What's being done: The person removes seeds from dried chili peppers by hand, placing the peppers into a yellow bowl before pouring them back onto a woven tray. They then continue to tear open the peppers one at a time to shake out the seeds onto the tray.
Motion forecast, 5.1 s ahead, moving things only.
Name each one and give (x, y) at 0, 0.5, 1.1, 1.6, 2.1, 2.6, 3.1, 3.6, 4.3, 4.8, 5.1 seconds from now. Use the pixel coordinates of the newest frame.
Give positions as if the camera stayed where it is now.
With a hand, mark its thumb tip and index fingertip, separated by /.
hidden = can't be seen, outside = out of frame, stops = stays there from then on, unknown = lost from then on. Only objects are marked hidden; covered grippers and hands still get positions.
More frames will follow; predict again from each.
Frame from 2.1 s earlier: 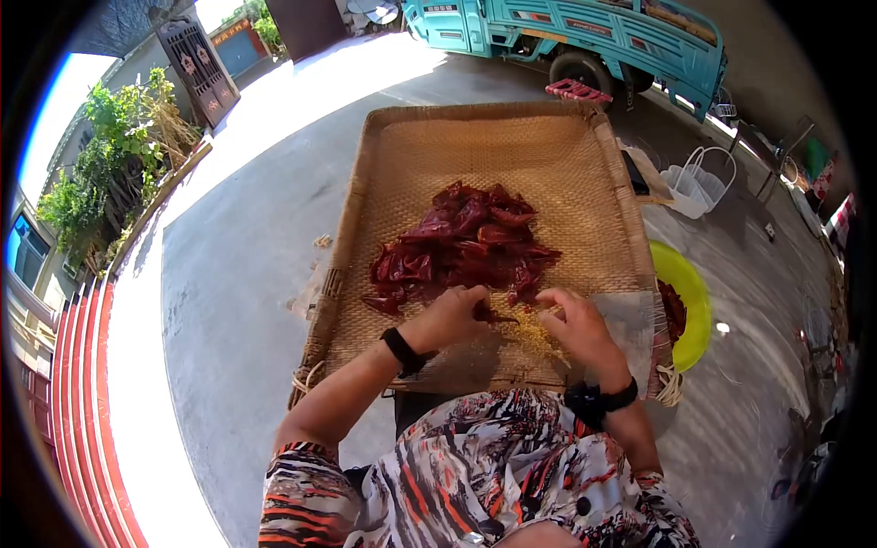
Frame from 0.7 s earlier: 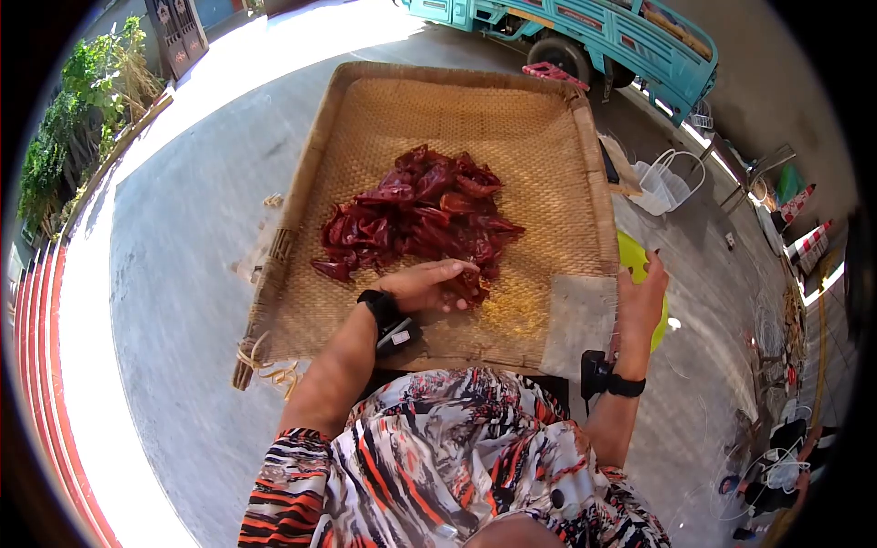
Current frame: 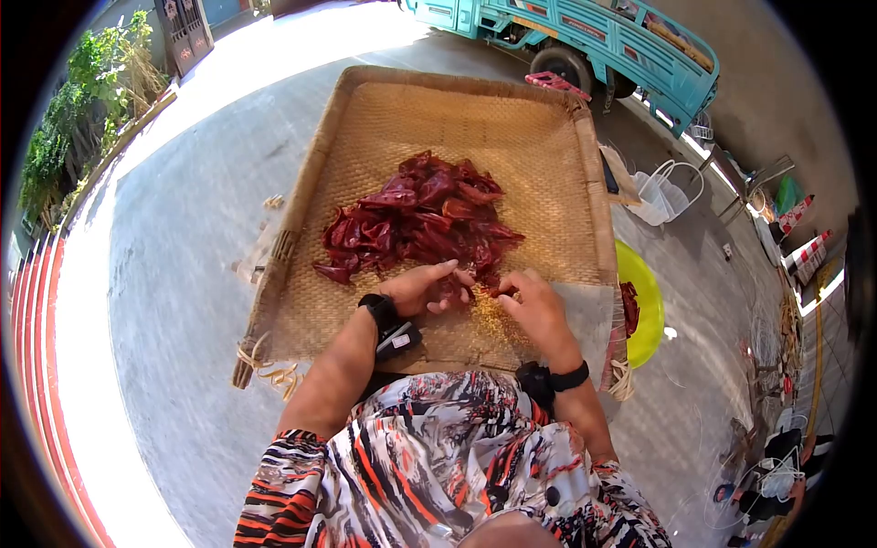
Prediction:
wrinkled red dried chili pepper: (449, 288) (447, 288) (463, 288) (550, 275) (627, 262) hidden hidden hidden hidden hidden hidden
small thin dried chili piece: hidden hidden hidden hidden hidden (469, 277) (548, 259) hidden hidden hidden hidden
pointed red dried chili pepper: hidden hidden hidden hidden hidden hidden hidden hidden (460, 286) (469, 277) (481, 281)
left hand: (454, 260)/(471, 283) (453, 258)/(469, 287) (455, 255)/(470, 290) (445, 244)/(468, 288) (424, 229)/(470, 257) (420, 226)/(467, 242) (439, 244)/(465, 251) (443, 249)/(462, 251) (457, 275)/(462, 271) (452, 265)/(450, 257) (458, 275)/(455, 267)
right hand: (504, 297)/(505, 287) (562, 287)/(575, 257) (474, 307)/(474, 278) (457, 287)/(462, 271) (613, 263)/(626, 256) (449, 291)/(452, 310) (564, 267)/(552, 276) (488, 280)/(495, 254) (472, 305)/(473, 297) (583, 265)/(590, 257) (511, 286)/(512, 283)

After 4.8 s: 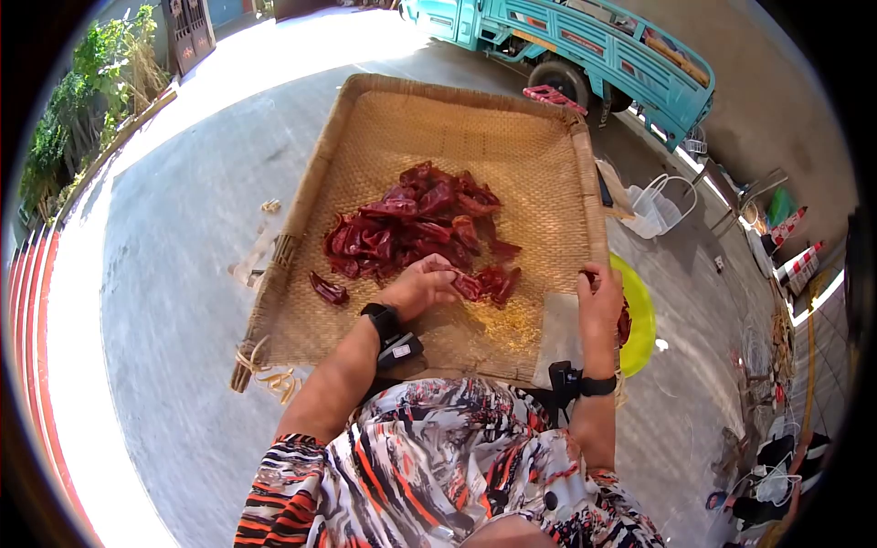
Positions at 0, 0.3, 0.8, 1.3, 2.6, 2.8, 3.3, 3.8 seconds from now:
pointed red dried chili pepper: (467, 286) (479, 290) (627, 262) hidden hidden hidden hidden hidden
bright red dried chili pepper: (508, 285) (508, 285) (508, 285) hidden (515, 284) (616, 266) hidden hidden
dark red dried chili pepper: hidden hidden hidden (437, 271) (442, 267) (435, 257) (492, 282) hidden
left hand: (451, 274)/(449, 266) (456, 284)/(454, 276) (460, 288)/(471, 277) (464, 301)/(476, 290) (444, 277)/(436, 263) (443, 259)/(437, 251) (485, 283)/(481, 267) (463, 246)/(468, 221)
right hand: (578, 276)/(586, 269) (508, 295)/(509, 293) (602, 277)/(592, 273) (510, 299)/(509, 283) (520, 281)/(529, 280) (620, 275)/(631, 268) (485, 303)/(490, 297) (582, 278)/(576, 273)

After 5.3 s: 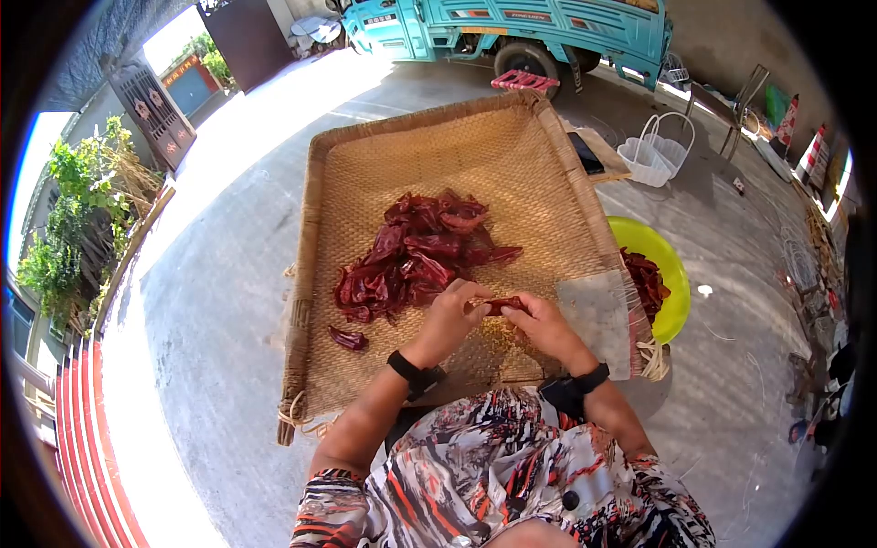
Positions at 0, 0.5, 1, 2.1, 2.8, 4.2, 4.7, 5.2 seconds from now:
long red dried chili pepper: hidden hidden (525, 289) (656, 253) hidden hidden hidden hidden
red dried chili pepper: hidden (461, 278) (464, 278) (461, 282) (486, 305) (508, 317) hidden hidden
left hand: (483, 309)/(486, 292) (436, 278)/(441, 268) (460, 283)/(461, 265) (440, 291)/(440, 267) (468, 313)/(468, 311) (480, 326)/(489, 316) (488, 345)/(494, 336) (498, 353)/(513, 333)
right hand: (504, 307)/(503, 309) (567, 275)/(557, 271) (538, 285)/(532, 286) (637, 260)/(617, 253) (492, 307)/(494, 280) (501, 326)/(496, 311) (573, 271)/(575, 257) (461, 304)/(463, 304)

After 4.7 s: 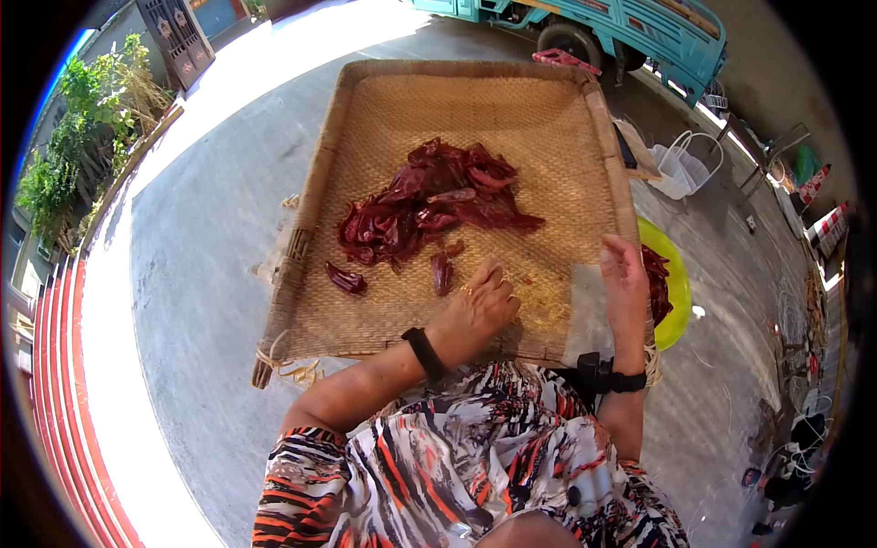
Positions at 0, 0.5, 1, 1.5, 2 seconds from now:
left hand: (499, 313)/(508, 305) (508, 323)/(526, 306) (506, 320)/(526, 308) (512, 331)/(518, 322) (475, 245)/(477, 241)
right hand: (602, 257)/(604, 243) (483, 264)/(482, 264) (495, 279)/(497, 264) (498, 249)/(499, 241) (536, 234)/(538, 223)

